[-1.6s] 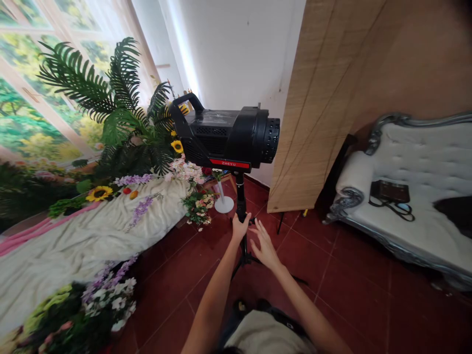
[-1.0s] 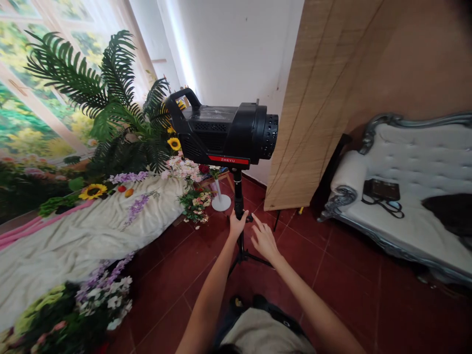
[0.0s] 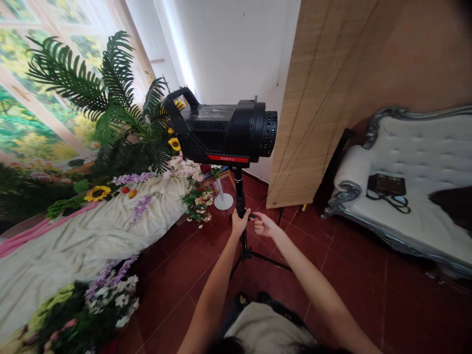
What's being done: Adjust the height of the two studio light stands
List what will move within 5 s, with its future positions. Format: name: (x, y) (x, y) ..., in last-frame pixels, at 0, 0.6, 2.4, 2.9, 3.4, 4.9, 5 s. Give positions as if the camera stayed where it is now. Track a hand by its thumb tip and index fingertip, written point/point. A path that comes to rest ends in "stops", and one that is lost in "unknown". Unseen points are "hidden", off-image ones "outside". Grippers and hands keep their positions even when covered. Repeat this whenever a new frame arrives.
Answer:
black ZHEYU studio light on tripod stand: (239, 189) (239, 188) (245, 207) (245, 207) hidden hidden hidden
left hand: (249, 210)/(247, 210) (249, 211)/(247, 210) (247, 260)/(246, 260) outside unknown

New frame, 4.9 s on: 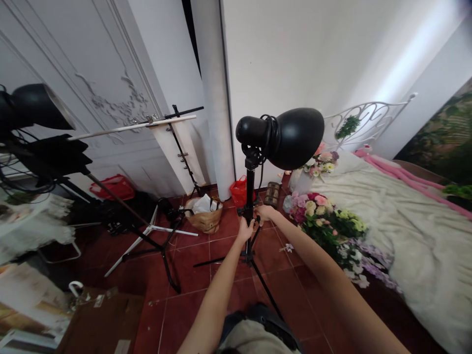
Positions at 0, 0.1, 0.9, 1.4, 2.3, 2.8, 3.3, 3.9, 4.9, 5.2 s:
black dome lamp on tripod stand: (250, 192) (250, 192) (250, 192) (249, 191) (250, 193) (250, 191) (249, 189) (249, 190) (249, 167) (251, 173)
right hand: (260, 221)/(256, 212) (260, 221)/(256, 213) (258, 218)/(256, 215) (259, 218)/(257, 211) (271, 255)/(264, 239) (252, 238)/(260, 211) (238, 214)/(243, 204) (243, 212)/(244, 210) (241, 173)/(243, 173) (252, 192)/(256, 179)

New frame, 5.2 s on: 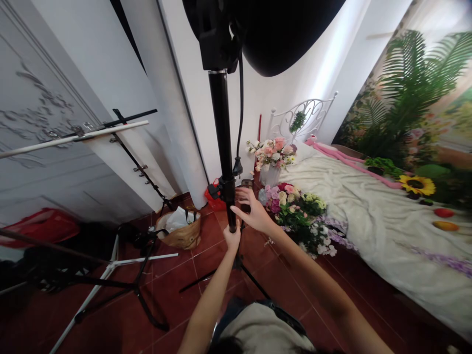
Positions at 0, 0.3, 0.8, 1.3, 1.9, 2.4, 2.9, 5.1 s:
right hand: (235, 210)/(236, 193) (251, 246)/(246, 230) (244, 234)/(241, 229) (240, 223)/(244, 222) (240, 224)/(239, 224) (245, 230)/(241, 227) (244, 229)/(241, 228) (260, 255)/(258, 267)

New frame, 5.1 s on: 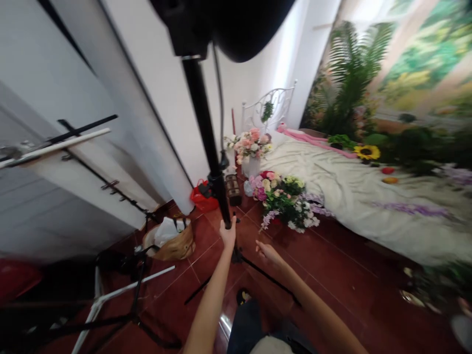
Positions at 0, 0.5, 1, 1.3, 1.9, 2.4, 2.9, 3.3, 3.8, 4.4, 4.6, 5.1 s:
left hand: (235, 219)/(233, 220) (262, 245)/(248, 237) outside unknown
right hand: (260, 243)/(260, 254) (393, 339)/(382, 348) unknown

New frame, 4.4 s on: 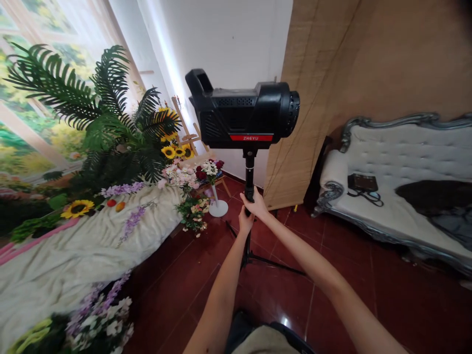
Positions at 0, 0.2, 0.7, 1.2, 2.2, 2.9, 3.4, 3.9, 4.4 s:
black ZHEYU studio light on tripod stand: (249, 183) (250, 175) (250, 164) (249, 168) stops
right hand: (242, 196)/(248, 192) (242, 185)/(247, 182) (241, 171)/(248, 168) (246, 184)/(252, 170) (262, 229)/(256, 221) (260, 218)/(263, 214) (260, 211)/(259, 214) (261, 219)/(260, 214) (261, 214)/(262, 221)

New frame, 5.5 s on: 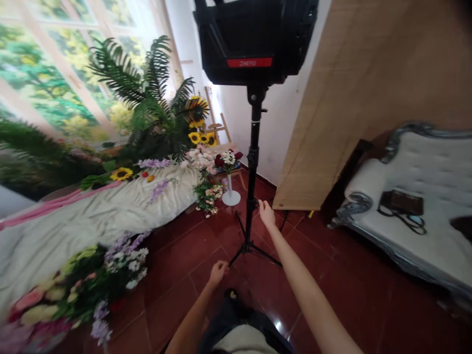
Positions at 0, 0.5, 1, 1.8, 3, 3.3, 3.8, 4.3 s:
right hand: (260, 201)/(260, 206) (262, 208)/(263, 209) outside unknown

